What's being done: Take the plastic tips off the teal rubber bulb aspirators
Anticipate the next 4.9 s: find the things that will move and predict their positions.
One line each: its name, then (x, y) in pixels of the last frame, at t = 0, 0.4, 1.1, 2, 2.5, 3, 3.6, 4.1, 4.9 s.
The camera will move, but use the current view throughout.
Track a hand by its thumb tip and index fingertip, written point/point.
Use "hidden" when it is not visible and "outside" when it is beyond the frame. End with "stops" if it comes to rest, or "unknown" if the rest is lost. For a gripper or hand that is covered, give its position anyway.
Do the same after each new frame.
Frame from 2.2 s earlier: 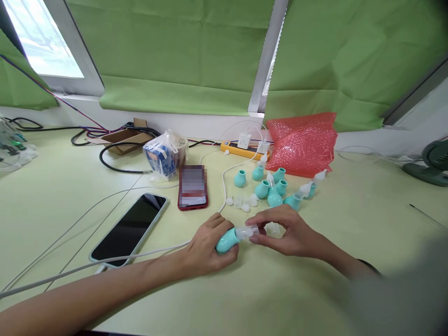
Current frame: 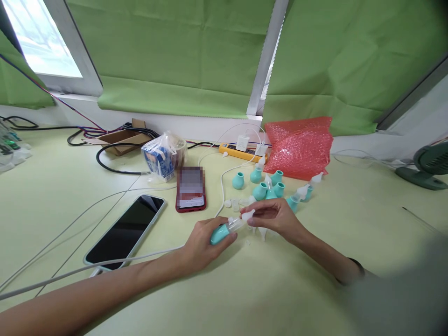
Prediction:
teal rubber bulb: (220, 234) (219, 236) (219, 241) (225, 212) (234, 189) stops
clear plastic connector tube: (234, 225) (233, 226) (231, 231) (237, 197) (236, 179) stops
white pointed plastic tip: (248, 216) (246, 220) (243, 227) (243, 190) (238, 173) stops
left hand: (234, 234)/(232, 227) (233, 235)/(232, 228) (233, 238)/(232, 238) (218, 222)/(222, 203) (221, 225)/(227, 217) (221, 226)/(227, 219) (227, 230)/(235, 220) (232, 229)/(238, 224) (232, 233)/(235, 226)
right hand: (249, 221)/(245, 212) (247, 226)/(249, 220) (243, 232)/(253, 229) (244, 186)/(250, 186) (235, 171)/(236, 171) (239, 206)/(237, 201) (240, 228)/(233, 217) (255, 230)/(248, 227) (254, 241)/(248, 236)

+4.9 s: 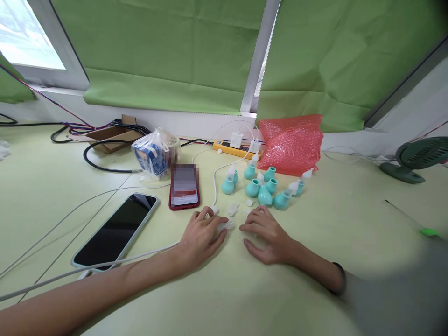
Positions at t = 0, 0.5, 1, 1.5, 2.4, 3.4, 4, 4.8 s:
clear plastic connector tube: (226, 226) (228, 230) (228, 233) (228, 233) (227, 234) (229, 231) (232, 233) (226, 242)
left hand: (225, 230)/(228, 223) (229, 235)/(231, 226) (232, 240)/(233, 231) (232, 240)/(234, 231) (232, 238)/(234, 234) (230, 236)/(233, 228) (230, 236)/(232, 232) (236, 248)/(235, 245)
right hand: (246, 236)/(241, 232) (242, 230)/(239, 230) (237, 236)/(232, 234) (237, 236)/(231, 231) (238, 237)/(233, 237) (235, 237)/(232, 229) (236, 237)/(232, 234) (239, 245)/(234, 246)

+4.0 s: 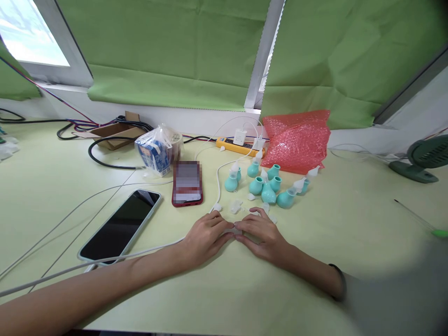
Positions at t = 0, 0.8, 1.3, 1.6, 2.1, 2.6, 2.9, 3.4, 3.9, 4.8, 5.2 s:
teal rubber bulb: (256, 187) (256, 187) (256, 187) (256, 187) (253, 188) (234, 220) (233, 223) (218, 228) (219, 234) (220, 256) (216, 239)
clear plastic connector tube: (234, 231) (229, 239) (231, 243) (228, 238) (229, 229) (235, 231) (233, 232) (239, 225) (239, 230) (241, 254) (232, 230)
left hand: (233, 233)/(235, 230) (239, 246)/(238, 242) (239, 252)/(238, 246) (238, 245)/(236, 234) (234, 237)/(234, 221) (235, 241)/(242, 227) (235, 242)/(239, 222) (227, 237)/(231, 219) (235, 238)/(231, 228) (235, 259)/(237, 242) (231, 242)/(232, 227)
right hand: (239, 234)/(235, 232) (242, 242)/(237, 244) (243, 247)/(239, 248) (251, 211)/(254, 192) (259, 192)/(254, 190) (240, 237)/(238, 218) (243, 235)/(236, 231) (248, 232)/(242, 221) (243, 237)/(238, 231) (233, 211)/(222, 195) (225, 215)/(225, 218)

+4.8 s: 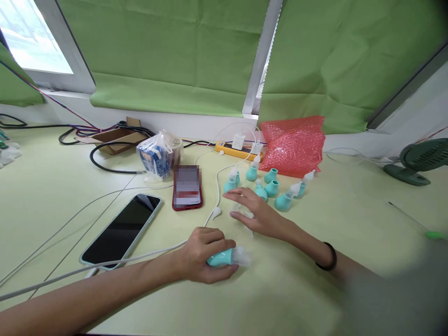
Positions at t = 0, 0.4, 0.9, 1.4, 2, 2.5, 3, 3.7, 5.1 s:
teal rubber bulb: (221, 259) (216, 242) (213, 241) (214, 241) (217, 243) (215, 242) (215, 239) (219, 246) (244, 188)
clear plastic connector tube: (241, 257) (232, 233) (229, 231) (231, 231) (232, 234) (228, 232) (228, 229) (229, 238) (247, 179)
white pointed plastic tip: hidden hidden (240, 225) (239, 227) (240, 230) (237, 227) (236, 224) (240, 233) (250, 173)
left hand: (235, 261)/(237, 244) (230, 245)/(231, 230) (228, 241)/(225, 237) (230, 241)/(228, 236) (232, 243)/(229, 239) (229, 241)/(225, 233) (229, 238)/(225, 232) (229, 249)/(233, 229) (229, 249)/(233, 248)
right hand: (233, 214)/(222, 199) (225, 218)/(225, 222) (246, 228)/(245, 222) (243, 236)/(238, 227) (244, 239)/(239, 234) (240, 234)/(239, 225) (237, 232)/(236, 223) (234, 241)/(233, 235) (253, 167)/(253, 174)

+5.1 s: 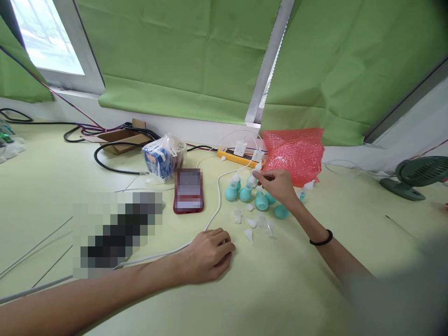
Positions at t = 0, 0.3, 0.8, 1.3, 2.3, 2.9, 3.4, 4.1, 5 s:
clear plastic connector tube: (237, 217) (237, 217) (232, 215) (231, 221) (227, 233) (228, 235) (227, 233) (230, 234) (237, 244)
left hand: (230, 254)/(234, 254) (226, 253)/(233, 255) (226, 246)/(235, 245) (222, 239)/(236, 234) (228, 241)/(231, 227) (229, 243)/(232, 223) (229, 242)/(230, 224) (230, 242)/(232, 230) (235, 253)/(246, 240)
right hand: (256, 174)/(255, 181) (264, 175)/(264, 171) (241, 221)/(234, 209) (246, 222)/(239, 219) (237, 235)/(237, 223) (238, 235)/(233, 227) (238, 241)/(227, 233) (235, 239)/(238, 224) (233, 247)/(240, 252)

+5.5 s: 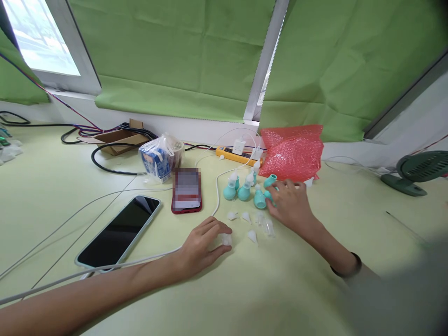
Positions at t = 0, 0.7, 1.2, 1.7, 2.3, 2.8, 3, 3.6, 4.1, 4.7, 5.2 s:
teal rubber bulb: (270, 195) (267, 188) (233, 248) (247, 227) (247, 228) (244, 233) (245, 235) (249, 232) (234, 235) (216, 242) (216, 247)
clear plastic connector tube: (224, 241) (224, 227) (214, 231) (223, 226) (225, 233) (226, 235) (227, 237) (228, 235) (218, 225) (231, 234) (231, 241)
left hand: (229, 246)/(231, 238) (227, 238)/(230, 232) (216, 230)/(214, 230) (223, 233)/(226, 223) (227, 241)/(231, 226) (225, 241)/(235, 229) (225, 245)/(236, 232) (226, 242)/(234, 228) (220, 232)/(225, 226) (230, 245)/(229, 230) (233, 251)/(236, 234)
right hand: (266, 197)/(267, 193) (271, 190)/(272, 193) (231, 257)/(230, 237) (238, 235)/(241, 224) (235, 238)/(236, 227) (253, 231)/(239, 226) (248, 236)/(238, 234) (244, 246)/(244, 242) (235, 257)/(229, 227) (247, 245)/(240, 236) (245, 252)/(234, 237)

